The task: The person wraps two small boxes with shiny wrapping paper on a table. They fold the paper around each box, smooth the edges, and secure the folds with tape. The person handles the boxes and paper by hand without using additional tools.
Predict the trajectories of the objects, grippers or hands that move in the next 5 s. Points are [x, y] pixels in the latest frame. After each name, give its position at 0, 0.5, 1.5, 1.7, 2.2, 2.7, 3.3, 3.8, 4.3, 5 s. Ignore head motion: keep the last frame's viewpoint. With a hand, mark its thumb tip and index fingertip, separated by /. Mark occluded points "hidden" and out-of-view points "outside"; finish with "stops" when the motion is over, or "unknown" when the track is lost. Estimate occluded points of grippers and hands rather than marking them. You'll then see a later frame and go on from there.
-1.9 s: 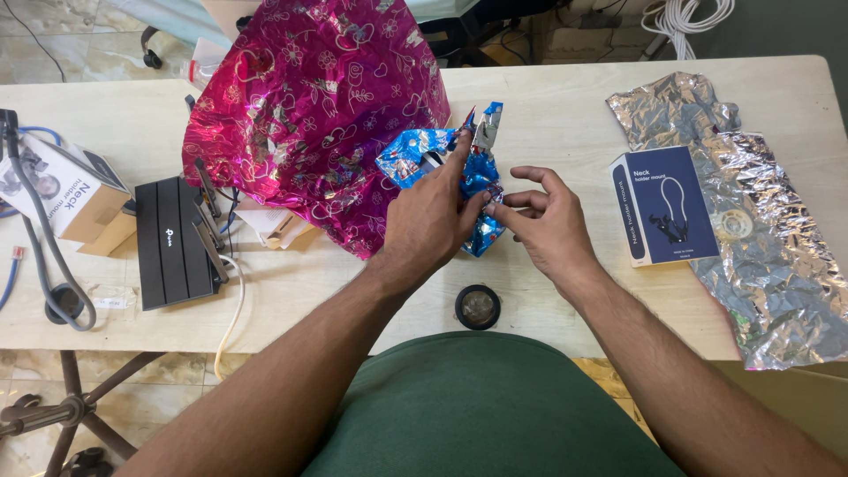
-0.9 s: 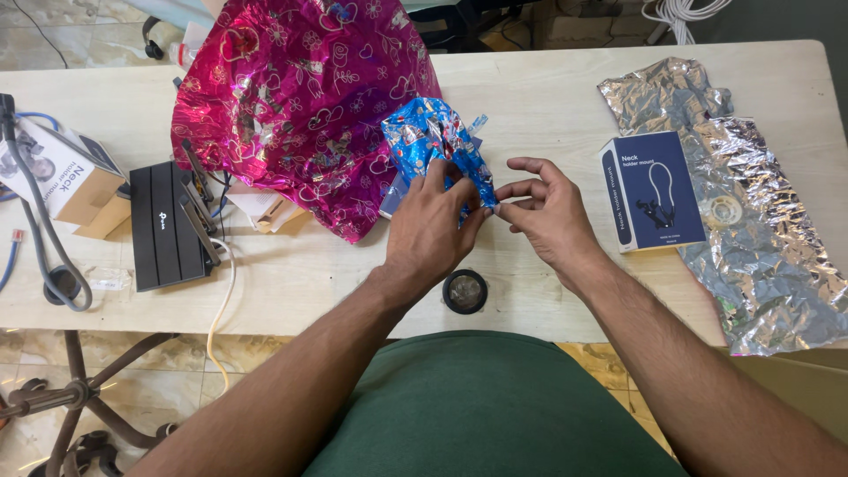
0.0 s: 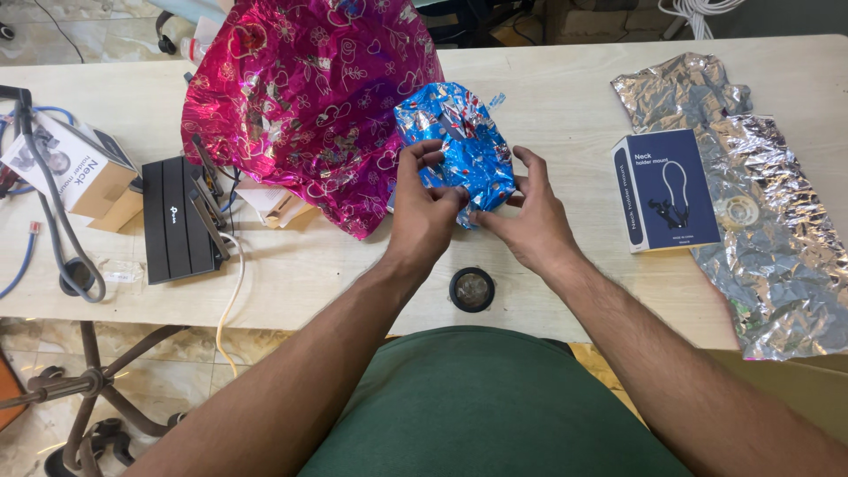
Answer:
box wrapped in shiny blue paper: [457, 151] [474, 142] [515, 139] [521, 143] [575, 110] [599, 115] [557, 166] [567, 181] stops
left hand: [461, 195]/[436, 149] [456, 182]/[436, 179] [466, 139]/[484, 150] [490, 135]/[501, 146] [510, 101]/[530, 124] [565, 148]/[489, 153] [580, 187]/[515, 142] [580, 181]/[554, 146] [575, 202]/[555, 162] [558, 194]/[546, 169]
right hand: [469, 220]/[520, 147] [527, 170]/[539, 152] [585, 162]/[569, 169] [595, 164]/[575, 173] [654, 116]/[637, 133] [608, 147]/[650, 117] [577, 227]/[608, 149] [594, 193]/[600, 170] [609, 177]/[606, 166] [612, 177]/[608, 168]

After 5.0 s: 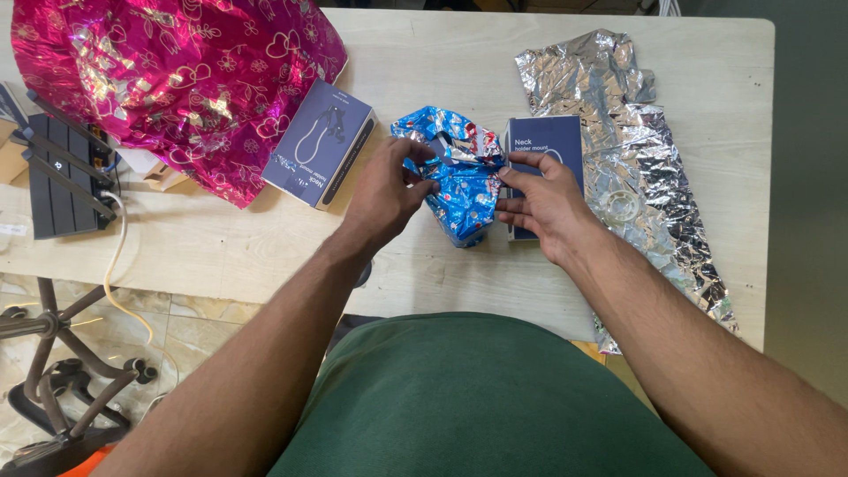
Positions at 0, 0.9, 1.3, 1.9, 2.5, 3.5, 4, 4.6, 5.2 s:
left hand: [440, 187]/[431, 159] [436, 181]/[435, 190] [444, 185]/[426, 171] [461, 197]/[465, 159] [449, 179]/[461, 168] [429, 175]/[434, 146] [449, 182]/[419, 182] [426, 175]/[420, 165] [455, 194]/[424, 176]
right hand: [501, 171]/[508, 159] [488, 174]/[503, 150] [483, 171]/[500, 149] [497, 153]/[499, 146] [494, 160]/[507, 134] [463, 193]/[461, 140] [467, 186]/[463, 145] [473, 183]/[477, 147] [470, 182]/[467, 158]

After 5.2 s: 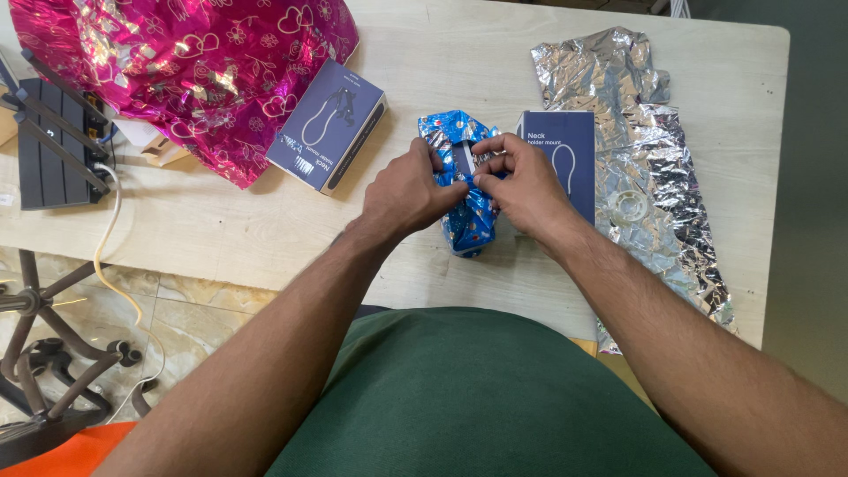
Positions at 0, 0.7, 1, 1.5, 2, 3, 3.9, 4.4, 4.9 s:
box wrapped in shiny blue paper: [461, 183] [466, 181] [467, 181] [472, 186] [479, 189] [484, 192] stops
left hand: [464, 189]/[433, 169] [444, 172]/[445, 164] [452, 178]/[442, 181] [462, 188]/[452, 188] [474, 198]/[464, 196] [475, 197]/[472, 188] [485, 211]/[478, 166] stops
right hand: [479, 178]/[478, 154] [474, 176]/[472, 152] [475, 176]/[474, 151] [476, 182]/[481, 151] [484, 181]/[492, 155] [486, 181]/[499, 159] [488, 193]/[502, 160] [485, 191]/[498, 167] [490, 190]/[504, 170]

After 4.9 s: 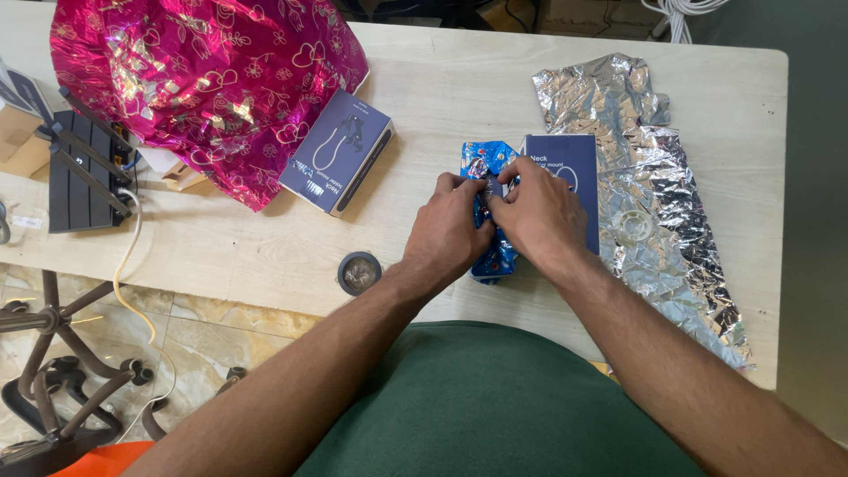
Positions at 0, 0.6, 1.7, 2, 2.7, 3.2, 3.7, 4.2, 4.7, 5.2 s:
right hand: [492, 204]/[505, 185] [484, 202]/[504, 179] [476, 202]/[496, 184] [479, 205]/[495, 186] [480, 205]/[494, 189] [479, 203]/[493, 184] [480, 204]/[484, 188] [480, 201]/[494, 183] [481, 198]/[494, 176] [479, 198]/[485, 184]

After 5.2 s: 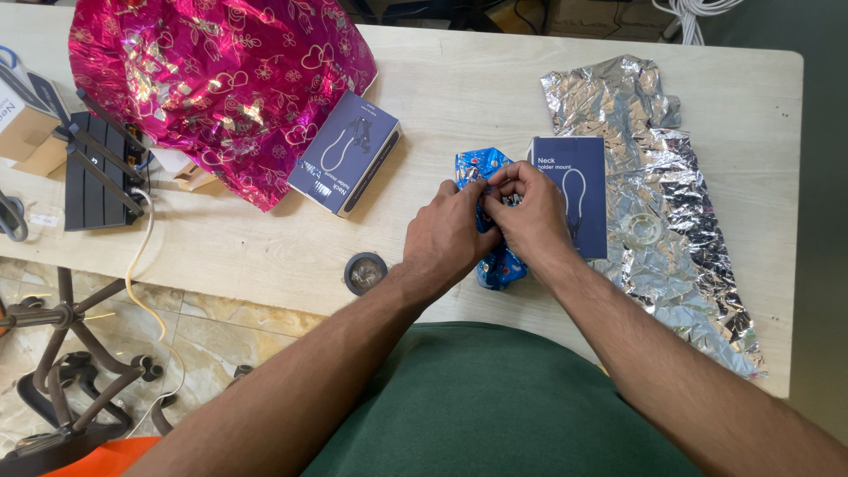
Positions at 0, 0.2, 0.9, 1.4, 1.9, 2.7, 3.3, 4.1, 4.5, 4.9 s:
left hand: [497, 236]/[482, 185] [499, 233]/[482, 183] [495, 235]/[479, 186] [496, 236]/[478, 184] [493, 233]/[476, 175] [488, 226]/[503, 151] [489, 228]/[479, 206] [490, 250]/[472, 222] [479, 244]/[477, 212] [480, 256]/[472, 213]
right hand: [487, 198]/[492, 185] [487, 199]/[498, 184] [485, 199]/[493, 179] [484, 198]/[495, 179] [483, 197]/[494, 178] [483, 200]/[498, 179] [487, 205]/[498, 204] [479, 213]/[492, 195] [487, 222]/[486, 180] [482, 232]/[480, 187]

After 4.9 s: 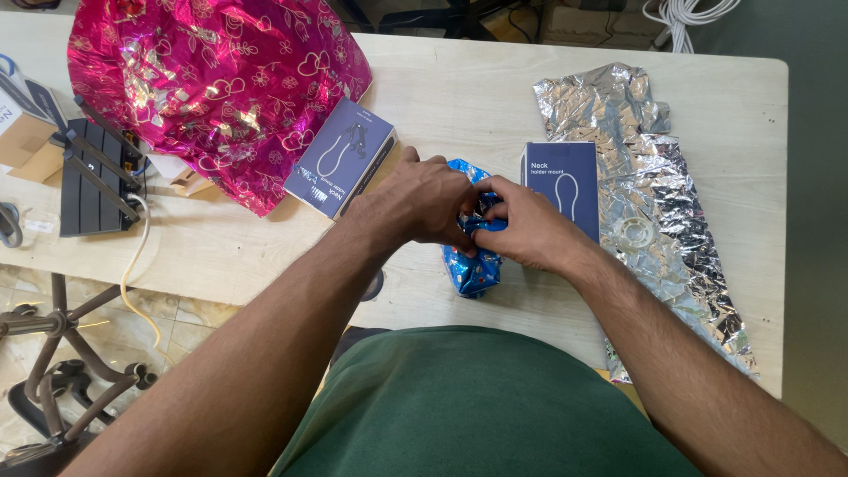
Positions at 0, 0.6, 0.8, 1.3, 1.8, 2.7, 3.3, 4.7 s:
left hand: [474, 262]/[466, 219] [464, 249]/[476, 222] [461, 242]/[476, 222] [471, 205]/[471, 186] [456, 186]/[453, 159] [459, 180]/[440, 162] [464, 196]/[457, 192] [447, 191]/[446, 189]
right hand: [475, 238]/[474, 194] [490, 208]/[470, 173] [499, 209]/[471, 176] [483, 216]/[479, 165] [475, 216]/[476, 146] [473, 219]/[467, 170] [477, 209]/[472, 185] [470, 197]/[470, 193]

